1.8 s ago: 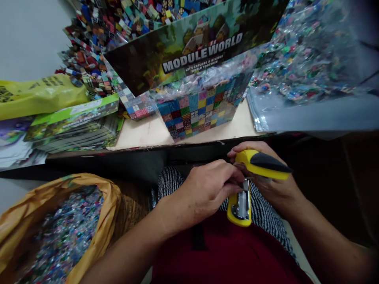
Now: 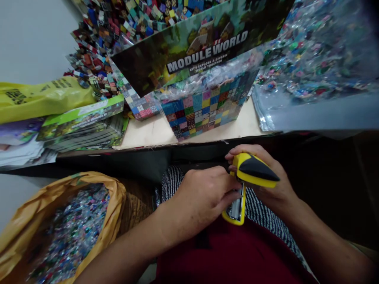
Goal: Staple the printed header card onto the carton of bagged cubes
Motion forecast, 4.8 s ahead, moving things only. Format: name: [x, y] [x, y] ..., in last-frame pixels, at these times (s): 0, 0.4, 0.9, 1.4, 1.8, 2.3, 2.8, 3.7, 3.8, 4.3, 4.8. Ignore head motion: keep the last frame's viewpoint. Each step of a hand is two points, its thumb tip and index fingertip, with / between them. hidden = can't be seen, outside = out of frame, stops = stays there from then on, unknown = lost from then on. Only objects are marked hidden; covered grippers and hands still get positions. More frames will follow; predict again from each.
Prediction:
yellow stapler: [244, 181] [243, 180] [245, 179] [243, 177] [229, 178] [202, 165] [192, 169] [170, 182] [152, 175] [146, 186] [157, 185]
left hand: [241, 194]/[240, 189] [238, 195]/[245, 190] [243, 202]/[245, 189] [243, 193]/[229, 181] [227, 175]/[226, 152] [204, 156]/[206, 151] [189, 149]/[205, 155] [169, 162]/[180, 162] [155, 161]/[166, 159] [146, 171]/[154, 168] [155, 170]/[163, 167]
right hand: [232, 168]/[231, 156] [230, 166]/[233, 153] [230, 164]/[233, 152] [233, 161]/[235, 147] [220, 162]/[218, 151] [193, 152]/[193, 150] [201, 161]/[193, 142] unknown

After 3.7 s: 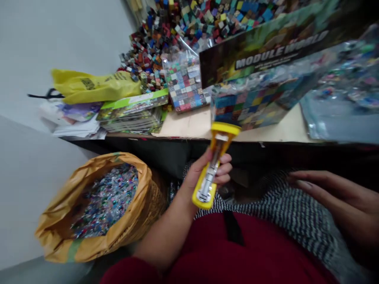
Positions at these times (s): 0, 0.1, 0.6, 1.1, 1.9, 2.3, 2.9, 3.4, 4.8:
yellow stapler: [214, 166] [198, 156] [187, 166] [196, 168] [184, 164] [171, 169] [160, 188] [166, 183] [204, 179]
left hand: [214, 148]/[228, 148] [200, 145]/[214, 143] [187, 154]/[199, 151] [194, 155]/[205, 152] [184, 154]/[194, 150] [171, 158]/[180, 154] [161, 174]/[167, 167] [166, 171]/[171, 165] [200, 169]/[210, 167]

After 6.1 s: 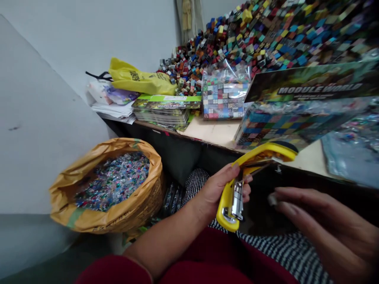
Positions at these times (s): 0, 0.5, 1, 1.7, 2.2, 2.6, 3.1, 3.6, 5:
yellow stapler: [243, 175] [257, 181] [261, 175] [265, 172] [263, 170] [267, 175] [266, 175] [267, 179] [263, 180]
small strip of staples: [272, 200] [261, 237] [262, 211] [262, 181] [258, 184] [262, 184] stops
left hand: [241, 166]/[246, 167] [256, 167]/[253, 163] [260, 162]/[258, 161] [265, 160]/[260, 159] [262, 158]/[255, 157] [266, 161]/[259, 156] [264, 162]/[263, 160] [263, 164]/[259, 161] [259, 166]/[256, 164]
right hand: [278, 209]/[270, 194] [263, 233]/[246, 191] unknown

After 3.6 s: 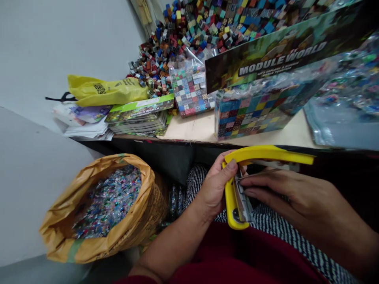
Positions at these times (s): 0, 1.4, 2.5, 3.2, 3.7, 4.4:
yellow stapler: [246, 175] [244, 176] [246, 172] [249, 167] stops
small strip of staples: [242, 188] [241, 186] [248, 180] [246, 178] [245, 181] [247, 182]
left hand: [238, 162]/[238, 155] [236, 163]/[236, 158] [241, 160]/[240, 157] [245, 155]/[241, 154] [246, 157]/[242, 155] [250, 157]/[247, 153]
right hand: [250, 189]/[239, 185] [251, 188]/[242, 183] [256, 184]/[251, 180] [253, 179]/[245, 176] [254, 182]/[245, 178] [259, 183]/[248, 179]

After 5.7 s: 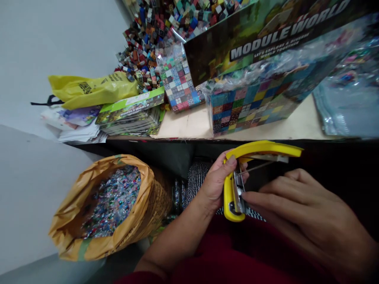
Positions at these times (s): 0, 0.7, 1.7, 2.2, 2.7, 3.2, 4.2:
yellow stapler: [243, 170] [243, 172] [246, 172] [247, 174] [248, 174] [248, 178] [246, 173]
left hand: [238, 159]/[238, 154] [240, 159]/[242, 154] [243, 160]/[244, 155] [244, 161]/[242, 155] [245, 162]/[243, 155] [247, 162]/[253, 163] [244, 160]/[246, 161]
right hand: [257, 208]/[241, 201] [263, 197]/[246, 187] [250, 186]/[242, 182] [249, 187]/[243, 183] [254, 189]/[244, 189] [260, 190]/[246, 186] [258, 191]/[246, 188]

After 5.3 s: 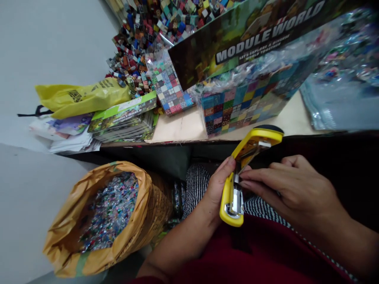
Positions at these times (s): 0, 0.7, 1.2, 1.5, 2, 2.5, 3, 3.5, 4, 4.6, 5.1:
right hand: [247, 179]/[241, 178] [252, 180]/[241, 178] [248, 187]/[236, 180] [247, 186]/[237, 182] [246, 181]/[239, 178] [248, 184]/[241, 179] [246, 186]/[239, 182] [247, 183]/[241, 182] [245, 185]/[237, 183] [245, 180]/[239, 177] [247, 186]/[240, 182]

